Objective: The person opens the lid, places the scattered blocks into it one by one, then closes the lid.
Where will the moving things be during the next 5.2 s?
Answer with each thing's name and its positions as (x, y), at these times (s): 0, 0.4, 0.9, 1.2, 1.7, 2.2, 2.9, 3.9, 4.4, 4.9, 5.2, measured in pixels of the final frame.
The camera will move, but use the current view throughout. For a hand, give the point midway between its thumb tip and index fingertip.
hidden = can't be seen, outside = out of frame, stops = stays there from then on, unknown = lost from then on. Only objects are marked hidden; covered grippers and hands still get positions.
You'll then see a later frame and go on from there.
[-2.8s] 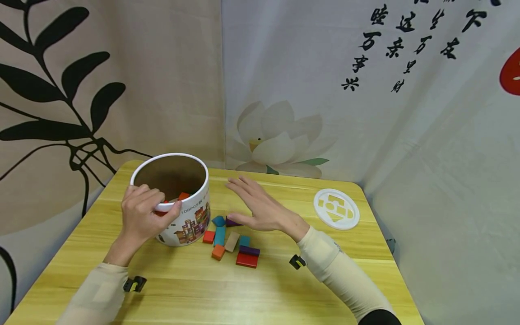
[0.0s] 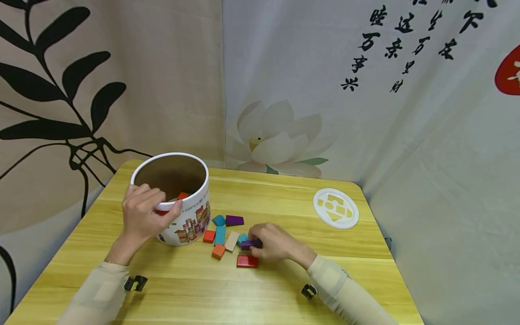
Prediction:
long purple block: (251, 244) (250, 236) (246, 230) (245, 227) (243, 223) (243, 217) (236, 203) (230, 189) (228, 183) (223, 175) (218, 171)
right hand: (248, 246) (246, 238) (243, 232) (242, 229) (240, 225) (240, 219) (233, 205) (226, 191) (224, 185) (220, 177) (215, 174)

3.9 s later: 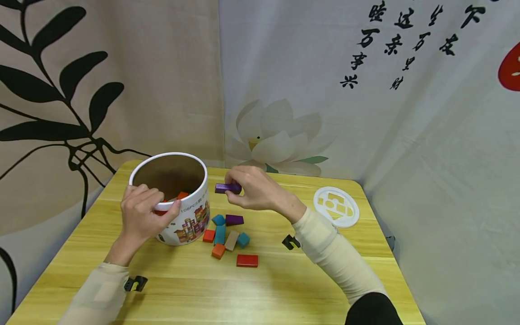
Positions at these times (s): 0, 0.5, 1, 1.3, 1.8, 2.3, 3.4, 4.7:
long purple block: (227, 189) (225, 183) (220, 175) (215, 171) (206, 165) (192, 161) (167, 164) hidden
right hand: (225, 191) (223, 185) (218, 177) (213, 174) (205, 167) (190, 163) (166, 165) (163, 165)

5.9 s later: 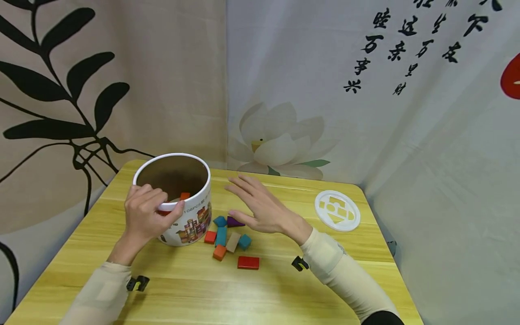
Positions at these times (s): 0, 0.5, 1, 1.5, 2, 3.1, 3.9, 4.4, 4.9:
small teal block: (245, 242) (245, 242) (245, 242) (244, 241) (246, 242) (249, 227) (246, 219) (244, 214) (237, 202)
right hand: (225, 200) (231, 224) (233, 235) (235, 244) (238, 245) (241, 229) (238, 221) (235, 215) (229, 204)

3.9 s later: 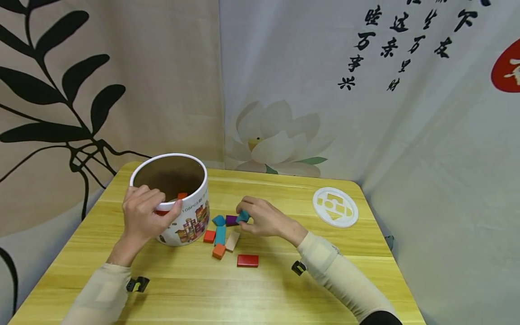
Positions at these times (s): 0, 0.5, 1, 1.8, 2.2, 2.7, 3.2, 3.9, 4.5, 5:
small teal block: (243, 217) (241, 211) (233, 200) (222, 189) (213, 185) (201, 178) (188, 170) (174, 168) hidden hidden
right hand: (236, 219) (233, 214) (226, 203) (215, 192) (205, 188) (193, 182) (181, 173) (166, 173) (160, 170) (171, 171)

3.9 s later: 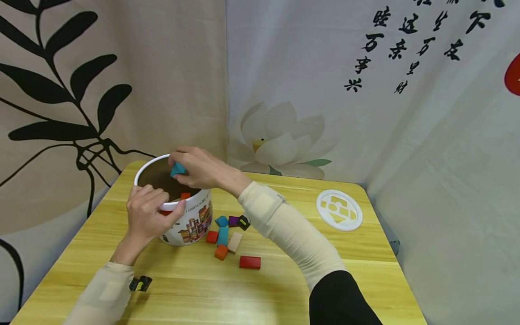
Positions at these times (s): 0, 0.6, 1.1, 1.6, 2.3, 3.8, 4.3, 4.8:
right hand: (170, 173) (164, 170) (175, 172) (198, 182) (224, 208) (242, 265) (242, 263) (244, 259)

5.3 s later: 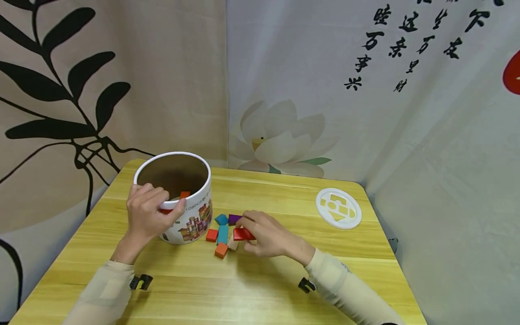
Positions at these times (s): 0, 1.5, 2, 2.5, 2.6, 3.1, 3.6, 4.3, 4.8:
flat red rectangular block: (245, 234) (231, 176) (221, 166) (200, 155) (196, 154) (177, 155) (169, 162) hidden hidden
right hand: (238, 235) (226, 176) (214, 168) (193, 158) (188, 156) (171, 157) (164, 163) (164, 162) (169, 167)

